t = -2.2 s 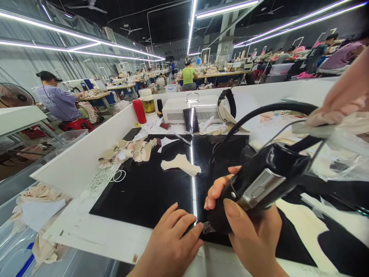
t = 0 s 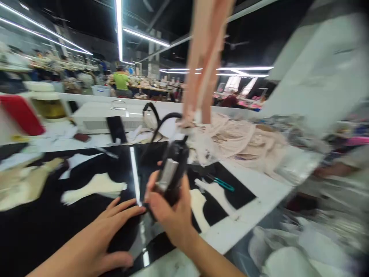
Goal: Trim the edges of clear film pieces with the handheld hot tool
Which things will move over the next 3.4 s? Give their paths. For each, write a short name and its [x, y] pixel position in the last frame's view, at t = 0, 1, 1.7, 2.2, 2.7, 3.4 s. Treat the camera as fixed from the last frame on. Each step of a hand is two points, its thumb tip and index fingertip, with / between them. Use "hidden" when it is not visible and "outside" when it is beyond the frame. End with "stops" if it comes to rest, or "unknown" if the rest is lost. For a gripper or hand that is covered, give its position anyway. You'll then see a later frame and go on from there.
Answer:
black handheld hot cutting tool: [171, 171] [168, 166] [170, 167] [167, 163] [169, 172] [173, 171]
right hand: [142, 195]/[161, 177] [149, 175]/[159, 160] [147, 177]/[157, 162] [141, 183]/[159, 174] [144, 191]/[162, 179] [148, 187]/[160, 166]

